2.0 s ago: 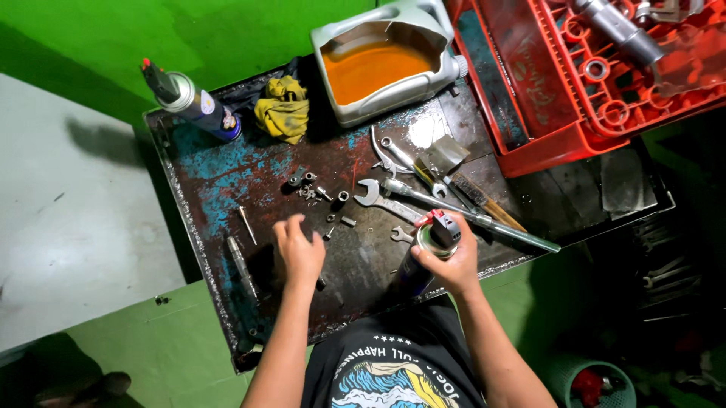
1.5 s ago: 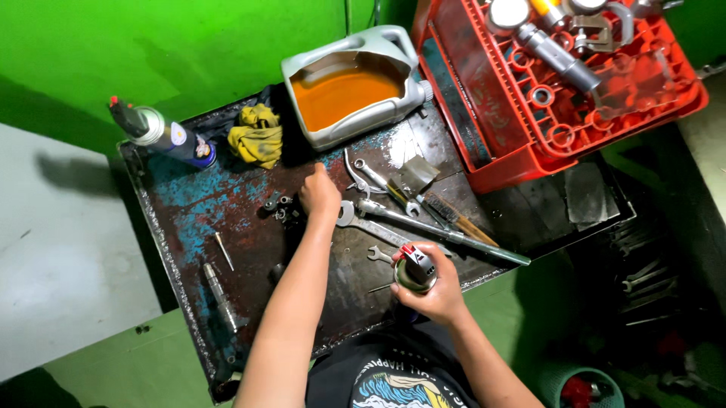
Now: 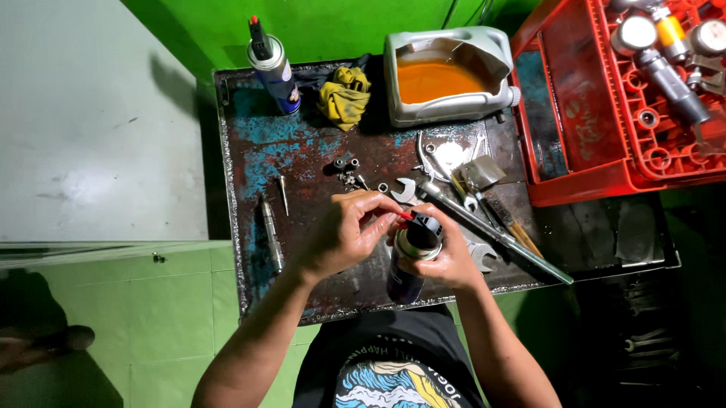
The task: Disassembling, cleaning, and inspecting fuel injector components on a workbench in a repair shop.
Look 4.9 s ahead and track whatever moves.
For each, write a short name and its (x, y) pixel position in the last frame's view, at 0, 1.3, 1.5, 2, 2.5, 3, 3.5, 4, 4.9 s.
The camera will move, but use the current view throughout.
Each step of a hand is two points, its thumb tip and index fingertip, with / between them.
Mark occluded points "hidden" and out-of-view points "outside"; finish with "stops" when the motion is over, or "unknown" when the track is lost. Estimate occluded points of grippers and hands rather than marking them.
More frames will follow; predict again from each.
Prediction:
blue spray can with red straw: (413, 256) (432, 257) (432, 260) (470, 213) (522, 166) (528, 133) (515, 113) (528, 112) (527, 115)
dark metal fuel injector body: hidden (336, 235) (336, 235) (419, 142) (459, 111) (462, 78) (456, 73) (450, 64) (447, 62)
left hand: (396, 214)/(403, 215) (345, 243)/(327, 222) (348, 238)/(334, 214) (430, 144)/(427, 113) (474, 107)/(480, 76) (466, 78)/(485, 55) (460, 60)/(478, 50) (465, 64)/(466, 36) (466, 59)/(467, 27)
right hand: (400, 267)/(404, 220) (412, 259)/(422, 220) (414, 262)/(425, 226) (444, 211)/(468, 183) (499, 165)/(522, 142) (504, 136)/(524, 110) (491, 114)/(510, 87) (504, 113)/(525, 90) (502, 119)/(525, 91)

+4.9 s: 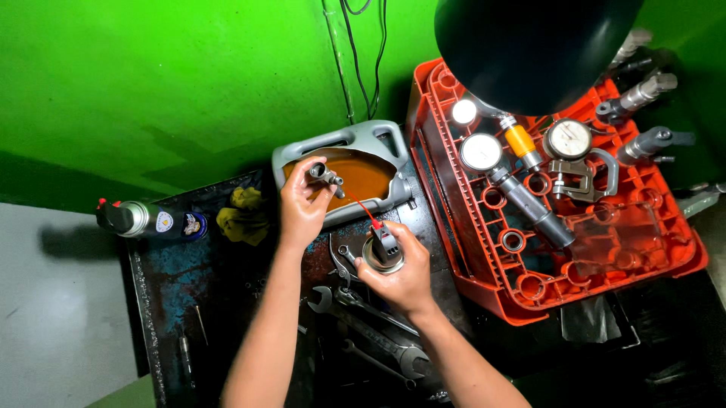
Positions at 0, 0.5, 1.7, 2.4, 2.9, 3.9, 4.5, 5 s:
blue spray can with red straw: (383, 253) (386, 266) (389, 283) (387, 285) (374, 326) (174, 268) (176, 275) (176, 275)
dark metal fuel injector body: (326, 178) (320, 185) (319, 198) (321, 204) (305, 220) outside (272, 356) (269, 344)
short dark metal pin: hidden hidden hidden hidden hidden (230, 381) (292, 379) (314, 368)
left hand: (331, 184)/(322, 156) (321, 176)/(314, 180) (325, 183)/(312, 188) (327, 187)/(306, 193) (301, 209)/(288, 210) (217, 407)/(207, 392) (277, 355)/(264, 341) (272, 345)/(259, 328)
right hand: (358, 260)/(375, 229) (362, 272)/(378, 242) (367, 282)/(378, 249) (366, 288)/(377, 257) (344, 328)/(358, 292) (149, 304)/(129, 265) (288, 389)/(289, 371) (309, 378)/(310, 367)

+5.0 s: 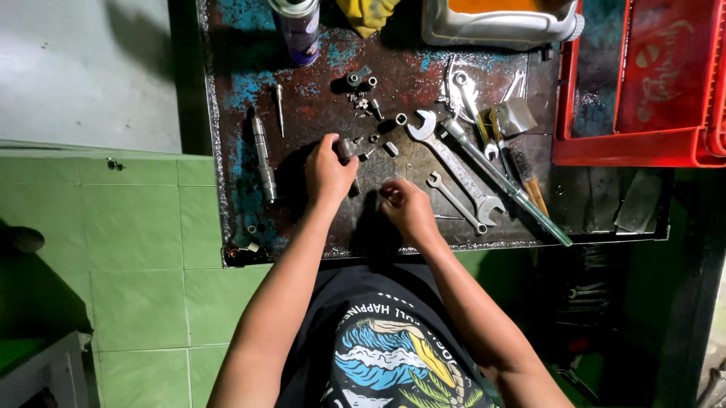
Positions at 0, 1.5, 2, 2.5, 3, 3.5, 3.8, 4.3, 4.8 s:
gray sandpaper sheet: (514, 117) (514, 117) (514, 117) (514, 117) (514, 117) (506, 120) (499, 122) (464, 166) (463, 183)
thin silver valve rod with head: (280, 110) hidden (331, 107) (336, 106) (341, 106) stops
short dark metal pin: (387, 196) hidden (407, 229) (411, 231) (411, 231) (411, 231) (411, 231) hidden hidden
small injector nozzle tip: (377, 109) (377, 109) (377, 109) (381, 110) (384, 112) (380, 201) (377, 207) hidden hidden
left hand: (353, 161)/(339, 139) (292, 110)/(287, 87) (332, 105)/(336, 88) (373, 108)/(375, 110) (373, 110)/(370, 114) (380, 206)/(381, 201) (381, 212)/(377, 202) (452, 166)/(455, 146) (448, 176)/(460, 147)
right hand: (382, 203)/(385, 194) (380, 217)/(384, 214) (414, 238)/(421, 238) (424, 225)/(434, 229) (460, 224)/(468, 228) (521, 121)/(538, 113) (520, 131)/(525, 125) (477, 178)/(479, 171) (451, 188)/(455, 180)

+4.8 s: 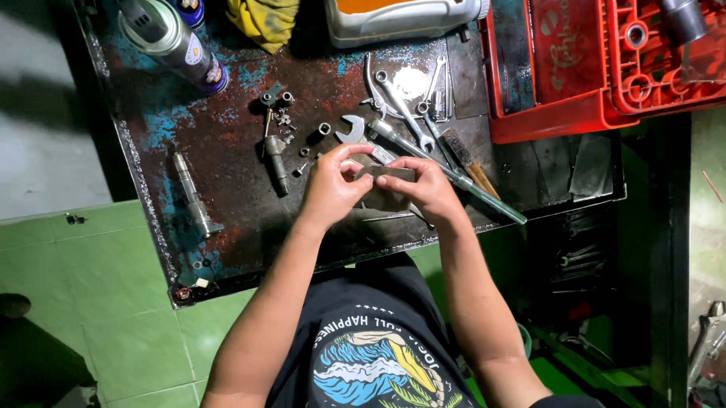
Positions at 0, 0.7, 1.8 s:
gray sandpaper sheet: (386, 184) (391, 138) (420, 63)
left hand: (372, 179)/(377, 148) (386, 134)/(379, 115) (444, 125)/(433, 118)
right hand: (377, 190)/(380, 182) (426, 182)/(431, 181) (450, 119)/(455, 101)

